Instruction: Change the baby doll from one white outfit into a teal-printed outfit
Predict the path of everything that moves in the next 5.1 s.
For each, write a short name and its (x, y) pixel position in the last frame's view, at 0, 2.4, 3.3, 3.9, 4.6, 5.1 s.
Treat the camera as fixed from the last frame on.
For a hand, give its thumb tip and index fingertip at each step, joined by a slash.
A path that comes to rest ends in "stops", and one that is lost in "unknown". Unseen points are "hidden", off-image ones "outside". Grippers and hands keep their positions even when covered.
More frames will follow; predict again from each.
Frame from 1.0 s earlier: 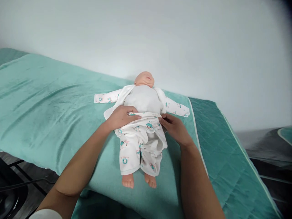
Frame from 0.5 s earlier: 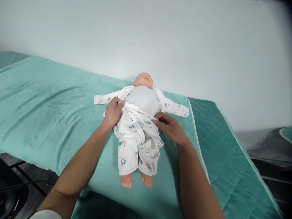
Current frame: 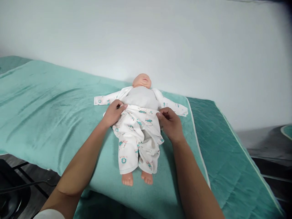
teal-printed baby pants: (139, 135) (144, 131) (140, 128) stops
left hand: (126, 105)/(122, 108) (140, 100)/(139, 99) (128, 95)/(125, 96) (127, 100)/(125, 103) (128, 101)/(127, 107) (116, 99)/(115, 101)
right hand: (157, 113)/(160, 116) (177, 108)/(200, 80) (148, 98)/(154, 103) (156, 102)/(155, 101) (170, 118)/(174, 115) (170, 111)/(169, 112)

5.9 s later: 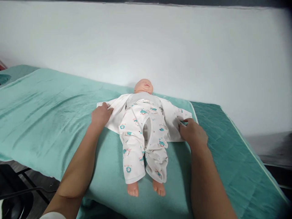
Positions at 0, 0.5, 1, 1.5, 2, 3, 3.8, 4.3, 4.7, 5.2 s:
left hand: (111, 109)/(107, 109) (127, 109)/(128, 109) (130, 106)/(131, 105) (136, 99)/(135, 101) (137, 99)/(134, 102) (129, 104)/(129, 102) (132, 111)/(131, 114) (130, 115)/(135, 109) (130, 114)/(135, 109) (129, 110)/(131, 109)
right hand: (180, 125)/(184, 122) (159, 124)/(157, 123) (162, 113)/(163, 112) (145, 104)/(149, 103) (156, 99)/(157, 103) (164, 114)/(161, 109) (156, 120)/(161, 119) (157, 120)/(156, 113) (158, 119)/(157, 113) (159, 110)/(157, 112)

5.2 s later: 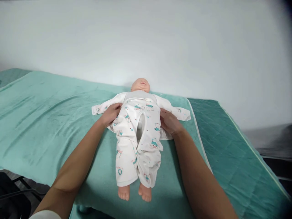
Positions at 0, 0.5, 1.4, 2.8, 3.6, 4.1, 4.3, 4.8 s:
baby doll: (139, 123) (137, 124) (138, 125) (140, 128) (140, 134) stops
teal-printed baby pants: (138, 139) (137, 139) (139, 135) (139, 133) (140, 143) (138, 146) stops
left hand: (125, 111)/(126, 110) (127, 102)/(127, 103) (127, 97)/(125, 100) (116, 123)/(121, 115) (123, 178)/(124, 173) (110, 185)/(116, 180) (116, 188)/(123, 182) (149, 183)/(150, 176)
right hand: (155, 110)/(153, 112) (153, 111)/(156, 112) (150, 101)/(151, 104) (163, 127)/(162, 118) (133, 183)/(128, 187) (141, 194)/(136, 198) (161, 180)/(154, 176) (159, 187)/(160, 190)

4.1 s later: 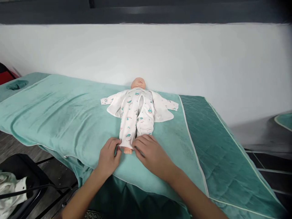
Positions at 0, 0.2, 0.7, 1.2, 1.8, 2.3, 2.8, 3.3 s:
teal-printed baby pants: (137, 117) (137, 118) (138, 117) (137, 120) (136, 121) (136, 122) stops
left hand: (117, 146)/(121, 143) (121, 145)/(127, 139) (144, 143)/(145, 139) (138, 154)/(143, 152) (125, 123)/(129, 123) (125, 121)/(125, 123) (113, 113)/(112, 111) (108, 108)/(107, 110)
right hand: (138, 146)/(135, 149) (153, 143)/(148, 140) (151, 143)/(150, 143) (152, 154)/(152, 155) (148, 124)/(144, 120) (148, 128)/(144, 127) (163, 117)/(160, 115) (165, 109)/(165, 111)

